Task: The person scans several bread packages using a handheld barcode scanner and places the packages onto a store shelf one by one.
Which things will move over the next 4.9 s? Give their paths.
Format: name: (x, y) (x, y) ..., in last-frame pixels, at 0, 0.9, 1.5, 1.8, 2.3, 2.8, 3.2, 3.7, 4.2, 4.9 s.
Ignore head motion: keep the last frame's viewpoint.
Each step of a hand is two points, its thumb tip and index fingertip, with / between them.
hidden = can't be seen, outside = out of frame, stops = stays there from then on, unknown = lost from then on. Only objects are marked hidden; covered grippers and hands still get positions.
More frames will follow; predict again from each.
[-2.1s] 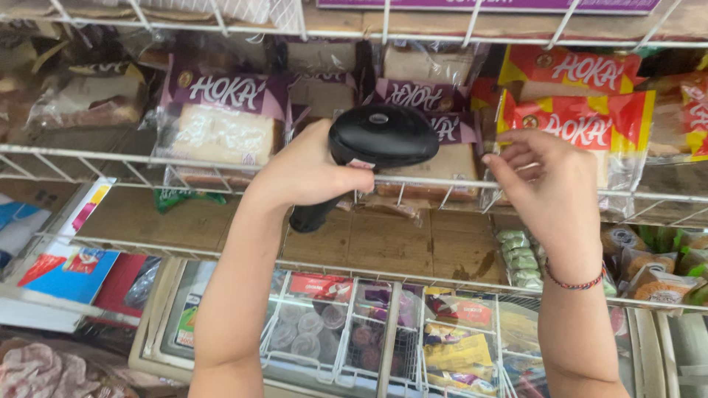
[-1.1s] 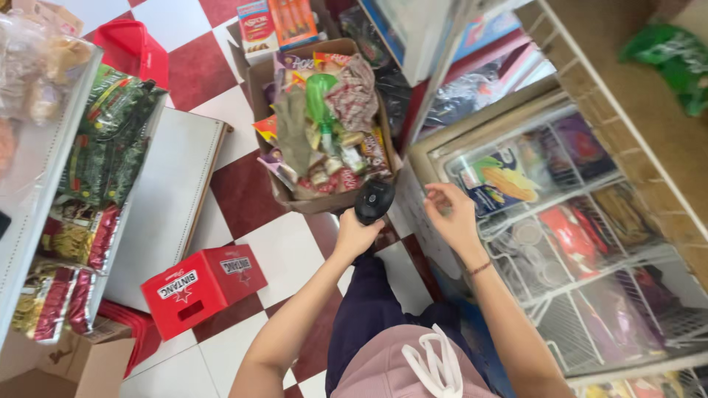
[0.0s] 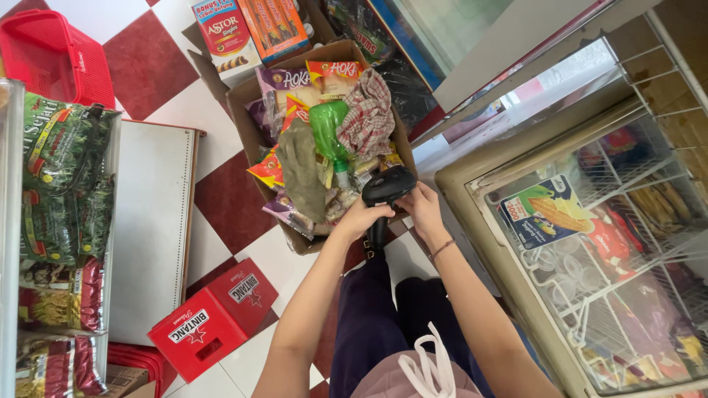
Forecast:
black handheld barcode scanner: (386, 190) (383, 199) (610, 323) (685, 393) outside outside outside outside outside outside
long Rasa Cokelat bread pack: (393, 161) (431, 187) (639, 284) outside outside outside outside outside outside outside
left hand: (393, 212)/(393, 195) (394, 228)/(397, 195) (607, 346)/(599, 330) outside outside outside outside outside outside outside
right hand: (412, 184)/(401, 185) (457, 211)/(454, 196) (622, 314)/(627, 306) (679, 377)/(687, 372) outside outside outside outside outside outside

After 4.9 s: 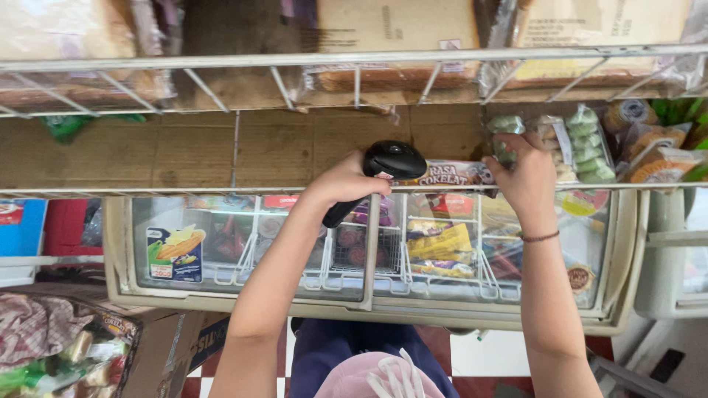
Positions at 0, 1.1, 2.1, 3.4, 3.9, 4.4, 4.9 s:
black handheld barcode scanner: (391, 164) (108, 386) (101, 353) (7, 346) (205, 327) (336, 341) (370, 324)
long Rasa Cokelat bread pack: (440, 174) hidden hidden hidden (467, 164) stops
long Rasa Cokelat bread pack: (70, 342) (70, 342) hidden (168, 292) (249, 262) (333, 248) (393, 255)
left hand: (387, 188)/(388, 176) (125, 390)/(127, 387) (112, 364)/(115, 350) (29, 362)/outside (208, 348)/(205, 338) (347, 365)/(342, 326) (386, 356)/(364, 266)
right hand: (485, 165)/(495, 142) (124, 357)/(116, 349) (116, 362)/(111, 350) (186, 292)/(183, 284) (267, 291)/(268, 281) (356, 300)/(363, 288) (410, 327)/(389, 265)

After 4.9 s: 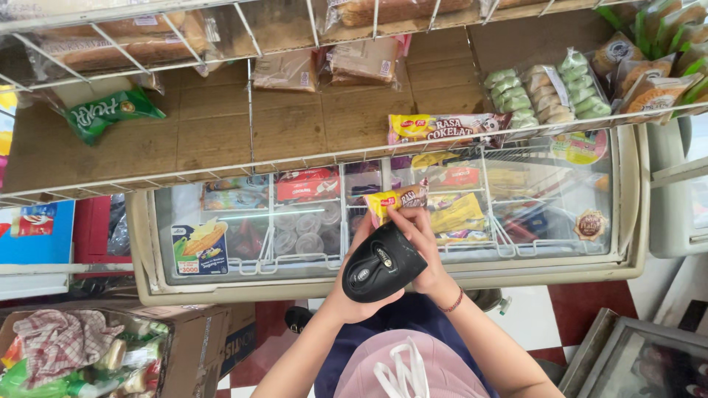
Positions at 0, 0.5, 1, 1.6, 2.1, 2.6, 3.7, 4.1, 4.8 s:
black handheld barcode scanner: (382, 263) (382, 215) (425, 145) (444, 122) (444, 125) (418, 119) outside (119, 379) (123, 372)
long Rasa Cokelat bread pack: (396, 201) (440, 187) (491, 119) (478, 123) (474, 129) (481, 125) hidden hidden hidden
left hand: (401, 290)/(370, 212) (408, 241)/(405, 198) (442, 173)/(431, 141) (444, 149)/(441, 127) (441, 149)/(437, 126) (430, 149)/(419, 118) (155, 395)/(150, 396) (132, 380)/(130, 381) (144, 372)/(103, 385)
right hand: (419, 255)/(393, 209) (477, 197)/(517, 162) (544, 113)/(553, 86) (526, 118)/(526, 99) (527, 114)/(527, 105) (540, 109)/(545, 101) (154, 360)/(142, 359) (164, 346)/(165, 338) (162, 344)/(172, 330)

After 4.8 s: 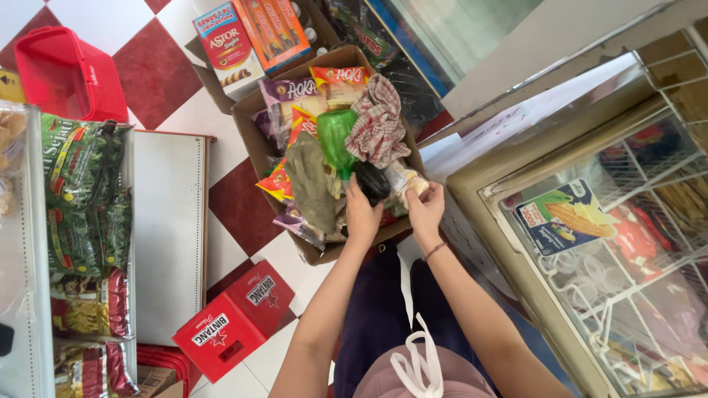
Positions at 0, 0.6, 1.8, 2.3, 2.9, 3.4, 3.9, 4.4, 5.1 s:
clear pack of pale round pastries: (406, 182) (468, 210) outside outside outside outside outside outside outside
left hand: (383, 198)/(352, 174) (421, 188)/(411, 169) outside outside outside outside outside outside outside
right hand: (408, 190)/(419, 185) (479, 238)/(494, 216) outside outside outside outside outside outside outside

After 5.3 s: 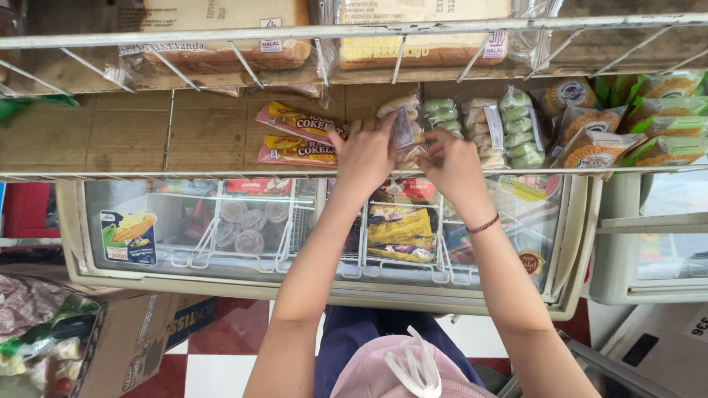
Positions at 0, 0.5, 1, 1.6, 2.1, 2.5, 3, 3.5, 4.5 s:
long Rasa Cokelat bread pack: (310, 151) (297, 155) (301, 160) (340, 163) (347, 161) (336, 149) (352, 158) (338, 158) (338, 158)
long Rasa Cokelat bread pack: (310, 124) (313, 146) (317, 157) (337, 152) (346, 152) (345, 162) (353, 171) (339, 170) (339, 170)
clear pack of pale round pastries: (403, 129) (405, 138) (419, 132) stops
left hand: (393, 149)/(393, 113) (342, 152)/(352, 143) (365, 166)/(362, 157) (316, 144)/(289, 145) (313, 164)/(302, 130) (307, 171)/(310, 135) (314, 172)/(314, 160) (294, 160)/(283, 139) outside
right hand: (420, 159)/(425, 138) (422, 165)/(424, 145) (385, 163)/(383, 144) (380, 164)/(381, 150) (386, 174)/(383, 146) (382, 179)/(382, 154) (381, 182)/(388, 166) (368, 174)/(370, 158) (37, 377)/(21, 372)

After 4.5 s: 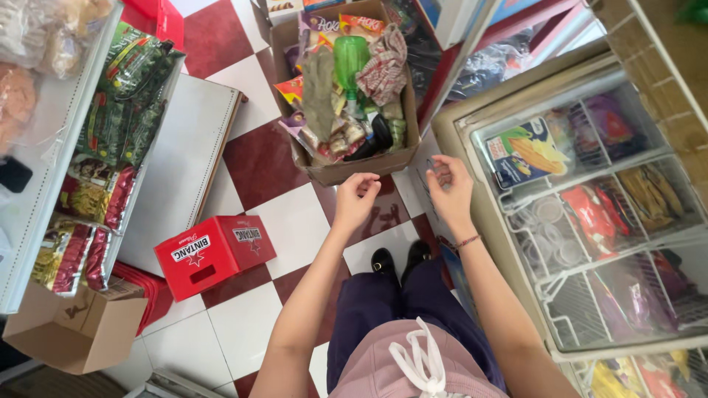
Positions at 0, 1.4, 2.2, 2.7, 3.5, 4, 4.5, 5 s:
clear pack of pale round pastries: hidden (369, 143) (383, 101) (438, 140) outside outside outside outside
left hand: (378, 185)/(377, 178) (367, 132)/(368, 136) (386, 124)/(370, 109) (444, 138)/(440, 94) (689, 375)/outside outside outside outside
right hand: (429, 173)/(434, 159) (375, 138)/(377, 132) (385, 112)/(383, 109) (440, 151)/(447, 126) (668, 374)/(678, 359) outside outside outside

